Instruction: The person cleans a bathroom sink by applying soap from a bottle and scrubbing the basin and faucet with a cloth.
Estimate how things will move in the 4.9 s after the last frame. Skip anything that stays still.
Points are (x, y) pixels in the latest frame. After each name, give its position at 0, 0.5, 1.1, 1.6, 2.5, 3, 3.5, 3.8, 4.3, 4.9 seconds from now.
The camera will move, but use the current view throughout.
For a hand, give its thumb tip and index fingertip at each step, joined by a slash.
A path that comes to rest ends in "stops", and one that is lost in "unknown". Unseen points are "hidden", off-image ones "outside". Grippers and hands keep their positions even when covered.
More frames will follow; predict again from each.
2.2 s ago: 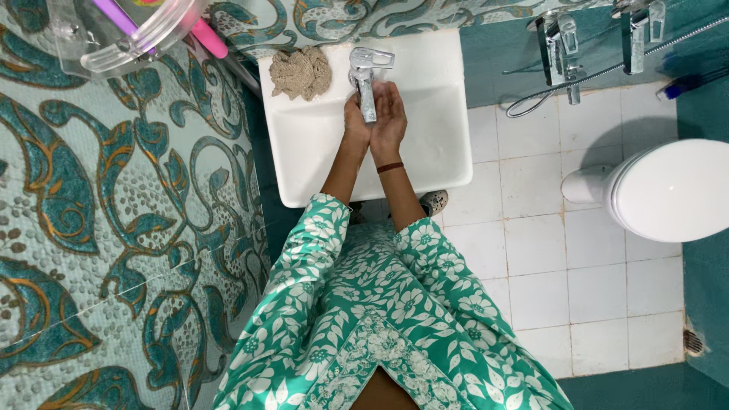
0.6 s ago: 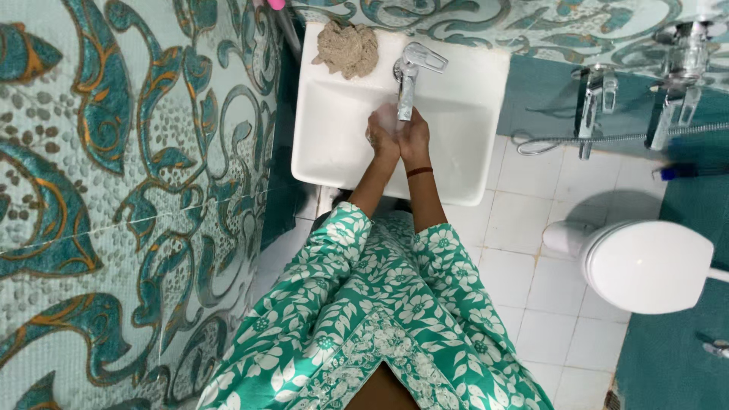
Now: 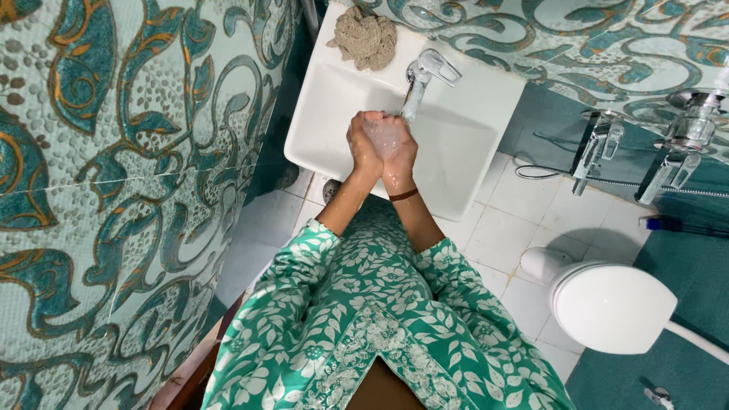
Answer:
left hand: (357, 118)/(376, 118) (396, 83)/(405, 74) (374, 119)/(392, 108) (380, 103)/(396, 88) (401, 93)/(413, 91) (396, 108)/(407, 106) (397, 123)/(407, 123) (393, 116)/(411, 115) (376, 131)/(392, 120) (403, 147)/(396, 136)
right hand: (400, 122)/(394, 122) (462, 104)/(450, 101) (401, 124)/(405, 111) (424, 109)/(416, 95) (429, 108)/(429, 93) (440, 92)/(452, 69) (491, 121)/(494, 113) (419, 127)/(408, 126) (416, 124)/(404, 121) (422, 118)/(414, 116)

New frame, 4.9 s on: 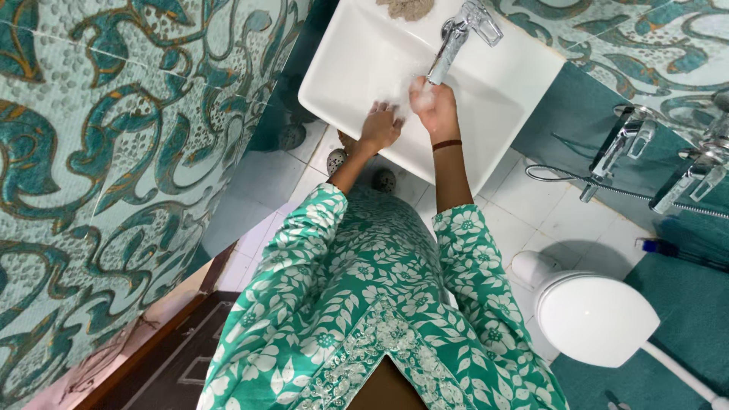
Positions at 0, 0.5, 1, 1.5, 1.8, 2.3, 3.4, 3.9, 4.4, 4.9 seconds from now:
left hand: (403, 114)/(398, 101) (366, 117)/(362, 100) (366, 126)/(359, 114) (364, 122)/(361, 113) (392, 85)/(396, 86) (391, 78)/(411, 75) (451, 128)/(453, 130) (391, 76)/(414, 69) (397, 77)/(420, 73) (420, 94)/(441, 94)
right hand: (428, 84)/(420, 80) (397, 97)/(387, 89) (365, 105)/(353, 100) (420, 72)/(415, 67) (415, 85)/(408, 76) (436, 81)/(427, 70) (466, 136)/(472, 121) (431, 90)/(424, 80) (444, 88)/(437, 81) (459, 113)/(455, 107)

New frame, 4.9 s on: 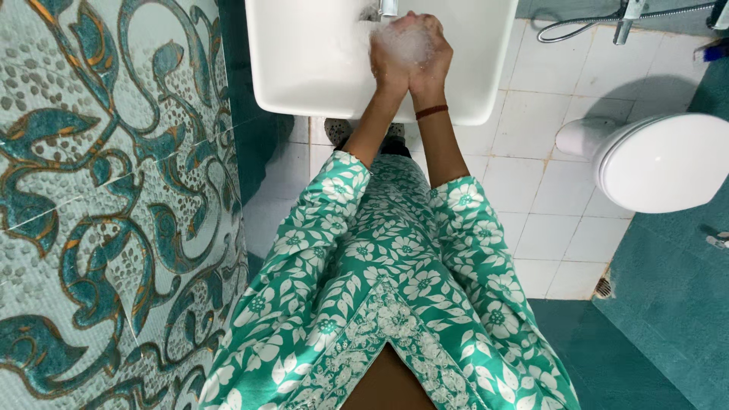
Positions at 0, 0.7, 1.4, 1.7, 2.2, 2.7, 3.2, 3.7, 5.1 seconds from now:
left hand: (378, 25)/(402, 10) (354, 37)/(375, 24) (276, 70)/(269, 52) (324, 32)/(348, 14) (332, 32)/(354, 23) (401, 70)/(408, 63) (327, 86)/(322, 54) (298, 58)/(277, 17) outside
right hand: (432, 24)/(424, 20) (402, 34)/(395, 30) (289, 63)/(276, 44) (383, 28)/(370, 17) (382, 27)/(371, 24) (409, 75)/(403, 65) (421, 93)/(432, 54) (308, 63)/(314, 18) (393, 25)/(379, 17)

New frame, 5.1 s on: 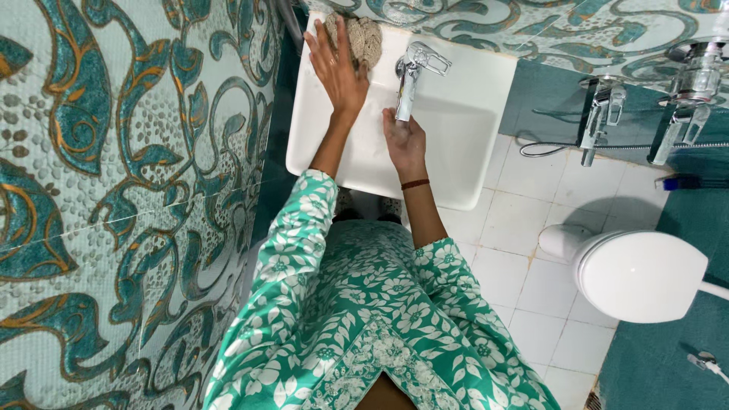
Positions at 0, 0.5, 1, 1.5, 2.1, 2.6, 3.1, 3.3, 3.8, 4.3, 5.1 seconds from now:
beige cleaning cloth: (357, 43) (393, 149) hidden hidden hidden hidden hidden hidden hidden hidden hidden
left hand: (356, 61)/(333, 24) (379, 135)/(365, 115) (368, 111)/(387, 103) (351, 109)/(362, 93) (355, 111)/(370, 97) (359, 116)/(377, 102) (355, 106)/(369, 89) (351, 102)/(364, 82) stops
right hand: (408, 115)/(398, 108) (432, 150)/(422, 143) (382, 122)/(379, 121) (399, 104)/(389, 96) (398, 111)/(389, 108) (402, 118)/(394, 115) (401, 104)/(394, 94) stops

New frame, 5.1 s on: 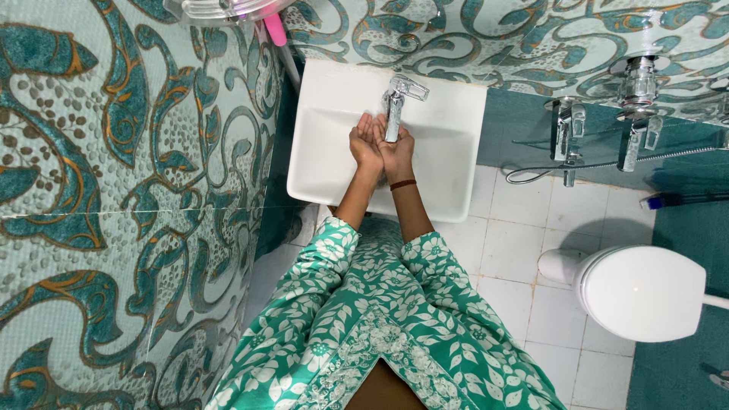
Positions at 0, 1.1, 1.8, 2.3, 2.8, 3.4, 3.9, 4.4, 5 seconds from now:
beige cleaning cloth: hidden hidden (365, 150) (365, 150) (365, 150) (365, 150) (384, 153) (385, 158) (391, 155)
left hand: (353, 126)/(366, 112) (374, 123)/(390, 113) (383, 111)/(399, 116) (381, 112)/(401, 118) (382, 111)/(399, 112) (381, 115)/(396, 117) (376, 139)/(386, 139) (372, 176)/(368, 161) (345, 154)/(356, 143)
right hand: (399, 127)/(387, 117) (407, 125)/(401, 117) (416, 125)/(408, 114) (419, 124)/(413, 113) (419, 124)/(414, 115) (412, 128)/(404, 118) (387, 149)/(379, 143) (404, 171)/(408, 143) (446, 148)/(439, 138)

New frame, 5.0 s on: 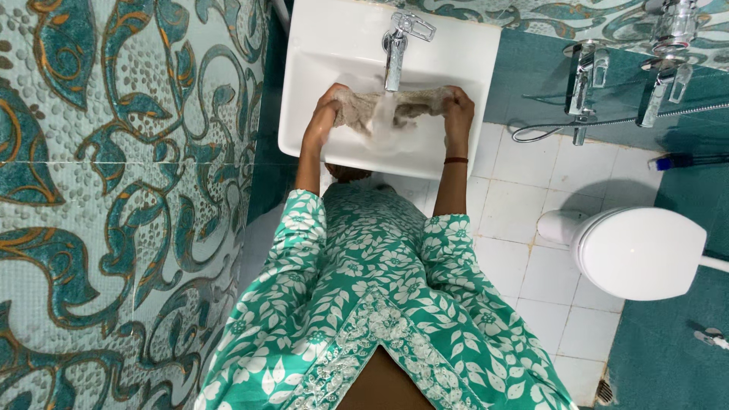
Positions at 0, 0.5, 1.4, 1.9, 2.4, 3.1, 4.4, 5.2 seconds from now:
left hand: (337, 106)/(349, 94) (340, 102)/(346, 76) (348, 105)/(327, 72) (335, 92)/(329, 84) (342, 95)/(341, 80) (328, 141)/(324, 134) (340, 135)/(339, 135) (347, 134)/(342, 132)
right hand: (448, 102)/(441, 89) (447, 98)/(440, 85) (413, 118)/(431, 105) (437, 95)/(438, 91) (435, 119)/(435, 91) (435, 152)/(431, 149) (403, 148)/(416, 152) (401, 145)/(411, 140)

